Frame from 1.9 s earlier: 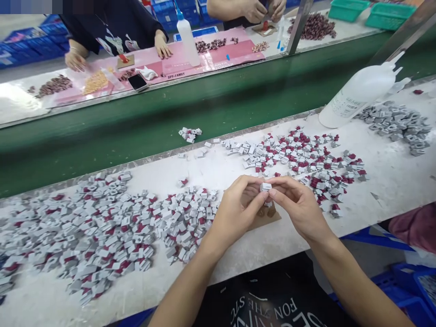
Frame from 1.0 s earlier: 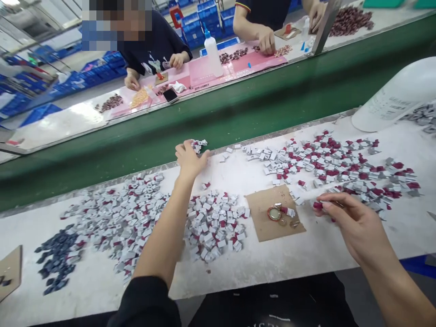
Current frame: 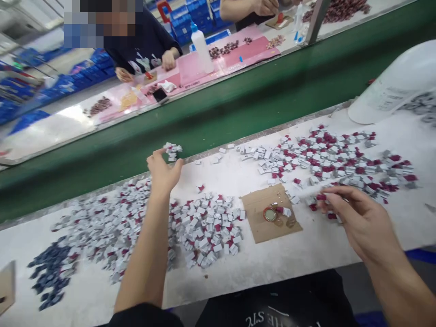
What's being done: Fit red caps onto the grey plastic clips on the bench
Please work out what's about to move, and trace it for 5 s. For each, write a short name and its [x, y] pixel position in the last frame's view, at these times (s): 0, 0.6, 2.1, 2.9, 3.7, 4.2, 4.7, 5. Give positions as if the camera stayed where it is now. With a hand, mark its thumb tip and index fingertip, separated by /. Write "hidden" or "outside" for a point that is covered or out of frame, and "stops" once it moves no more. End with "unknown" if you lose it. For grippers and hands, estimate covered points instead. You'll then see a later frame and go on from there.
grey clip with red cap: [322, 197] [284, 205] [292, 222] [301, 217] [281, 217] [279, 216] [290, 211] [294, 212]
grey plastic clip: hidden hidden hidden hidden [254, 211] [247, 215] [255, 212] [276, 211]
left hand: [178, 162]/[166, 150] [288, 208]/[290, 202] [236, 219]/[239, 212] [202, 164]/[198, 150] [257, 215]/[260, 209] [255, 219]/[249, 212] [262, 217]/[260, 207] [280, 216]/[277, 210]
right hand: [323, 191]/[323, 191] [291, 205]/[291, 205] [291, 223]/[295, 220] [305, 218]/[304, 216] [287, 220]/[283, 220] [283, 218]/[282, 220] [291, 213]/[295, 214] [295, 212]/[303, 212]

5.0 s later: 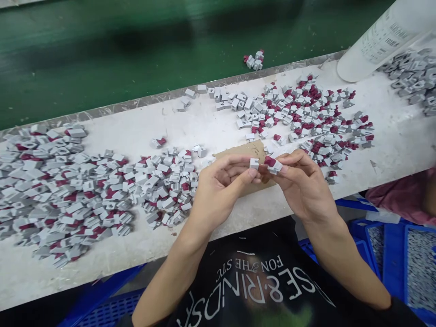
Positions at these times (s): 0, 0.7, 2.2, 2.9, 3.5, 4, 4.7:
grey clip with red cap: [273, 164] [267, 169] [203, 124] [196, 89] [217, 122] stops
grey plastic clip: [254, 163] [257, 168] [201, 129] [193, 93] [212, 125] stops
small bunch of red-capped clips: [254, 61] [254, 61] [182, 62] hidden hidden hidden hidden
grey clip with red cap: hidden hidden hidden hidden [305, 126] [282, 144] [277, 138]
grey plastic clip: hidden hidden hidden hidden hidden [182, 99] [223, 131]
left hand: [259, 169]/[256, 163] [264, 176]/[262, 170] [205, 131]/[204, 131] [195, 100]/[193, 95] [212, 123]/[208, 125] [189, 122]/[187, 107] [226, 136]/[220, 129]
right hand: [275, 163]/[282, 165] [269, 170]/[271, 173] [186, 72]/[182, 70] [284, 129]/[283, 135] [307, 127]/[297, 125] [276, 146]/[273, 143] [280, 137]/[272, 138]

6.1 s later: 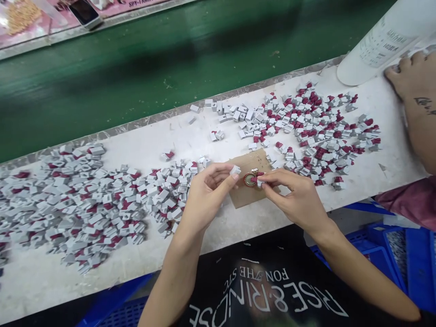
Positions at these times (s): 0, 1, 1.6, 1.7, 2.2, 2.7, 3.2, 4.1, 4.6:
grey clip with red cap: [259, 180] [270, 165] [258, 160] [240, 147] [225, 145] stops
grey plastic clip: [235, 172] [257, 164] [251, 159] [236, 147] [222, 146] stops
grey clip with red cap: hidden hidden hidden hidden [293, 148] [283, 162] [278, 165] [260, 183] [259, 182]
grey plastic clip: hidden hidden hidden hidden hidden [186, 119] [187, 116] [230, 167] [233, 171]
left hand: [242, 175]/[238, 171] [265, 169]/[262, 164] [254, 162]/[254, 160] [236, 152]/[238, 151] [195, 154]/[197, 148] [205, 169]/[209, 161] [193, 135]/[194, 125] [235, 171]/[235, 165] [238, 173]/[239, 173]
right hand: [265, 184]/[255, 182] [272, 166]/[270, 163] [262, 160]/[256, 156] [276, 147]/[271, 143] [283, 152]/[290, 146] [283, 166]/[283, 162] [279, 169]/[278, 165] [265, 184]/[258, 182] [263, 184]/[257, 182]

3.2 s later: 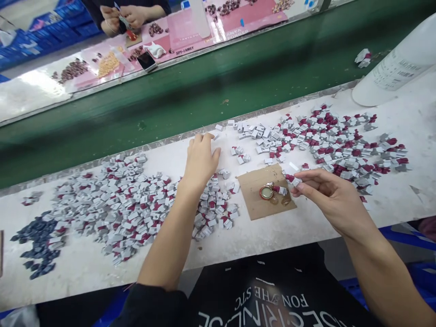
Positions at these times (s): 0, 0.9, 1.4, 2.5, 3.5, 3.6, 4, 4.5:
grey clip with red cap: [293, 179] [276, 195] [275, 194] [285, 183] [232, 158] hidden hidden hidden
grey plastic clip: [214, 134] [249, 178] [252, 182] [276, 181] [229, 157] hidden hidden hidden
grey clip with red cap: hidden hidden hidden hidden [305, 164] [308, 164] [303, 175] [301, 179]
left hand: [216, 150]/[218, 141] [253, 182]/[253, 177] [256, 184]/[257, 184] [284, 186]/[280, 181] [231, 162]/[228, 156] [225, 168]/[225, 161] [230, 178]/[228, 172] [215, 140]/[218, 127]
right hand: [294, 183]/[293, 179] [280, 197]/[274, 194] [279, 196]/[273, 194] [289, 184]/[288, 182] [302, 166]/[305, 168] [305, 166]/[308, 166] [296, 178]/[303, 176] [299, 182]/[298, 179]

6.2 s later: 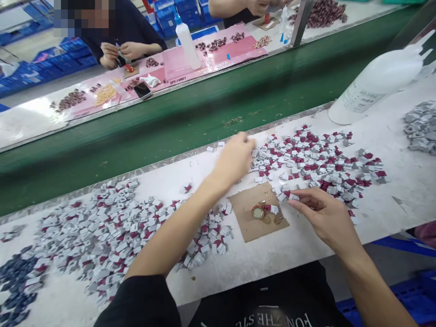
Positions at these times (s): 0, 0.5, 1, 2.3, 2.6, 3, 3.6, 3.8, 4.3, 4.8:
grey clip with red cap: [291, 196] [289, 195] [269, 213] [275, 207] [270, 210] [262, 201] hidden hidden hidden hidden
grey plastic clip: hidden [212, 154] [234, 198] [261, 205] [262, 208] [256, 200] hidden hidden hidden hidden
handful of assembled grey and red clips: hidden [231, 177] [231, 177] [231, 177] [231, 177] [231, 177] [239, 172] [242, 170] [239, 163] [228, 167]
left hand: [244, 151]/[253, 153] [221, 158]/[215, 155] [240, 202]/[237, 193] [271, 211]/[267, 203] [272, 213]/[268, 206] [256, 203]/[259, 200] [242, 177]/[237, 162] [242, 177]/[240, 168] [240, 167]/[238, 163] [231, 169]/[226, 165]
right hand: [288, 197]/[288, 195] [289, 199]/[287, 191] [275, 215]/[268, 214] [280, 209]/[282, 205] [272, 213]/[276, 209] [268, 209]/[266, 202] [289, 199]/[286, 201] [294, 197]/[292, 200] [310, 192]/[307, 194] [308, 192]/[306, 196]

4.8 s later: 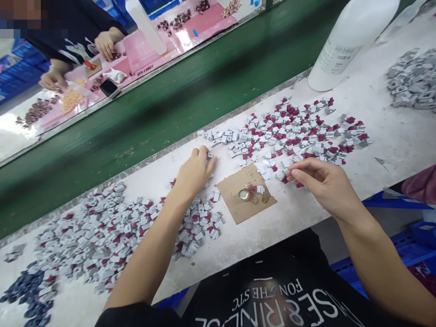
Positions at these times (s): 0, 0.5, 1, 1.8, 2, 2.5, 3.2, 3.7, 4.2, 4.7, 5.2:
handful of assembled grey and red clips: [208, 156] [211, 166] [212, 168] [207, 93] [210, 95] [166, 122] stops
grey clip with red cap: hidden hidden hidden hidden hidden [274, 160] [279, 164] [276, 171] [263, 183] [248, 196] [248, 196]
grey plastic clip: hidden hidden hidden hidden hidden hidden hidden [213, 146] [229, 184] [229, 198] [231, 196]
left hand: [213, 158]/[209, 154] [216, 165]/[211, 160] [215, 171]/[211, 164] [213, 98]/[211, 95] [218, 99]/[213, 96] [204, 129]/[197, 113] [205, 180]/[213, 170] [214, 150]/[216, 147] [234, 186]/[226, 183] [234, 203]/[233, 195] [235, 201]/[234, 193]
right hand: [286, 168]/[287, 172] [284, 170]/[285, 174] [285, 171]/[285, 174] [274, 162]/[273, 160] [269, 164]/[271, 163] [279, 165]/[277, 163] [277, 169]/[280, 165] [274, 172]/[282, 168] [262, 189]/[267, 177] [253, 199]/[244, 199] [255, 197]/[244, 198]

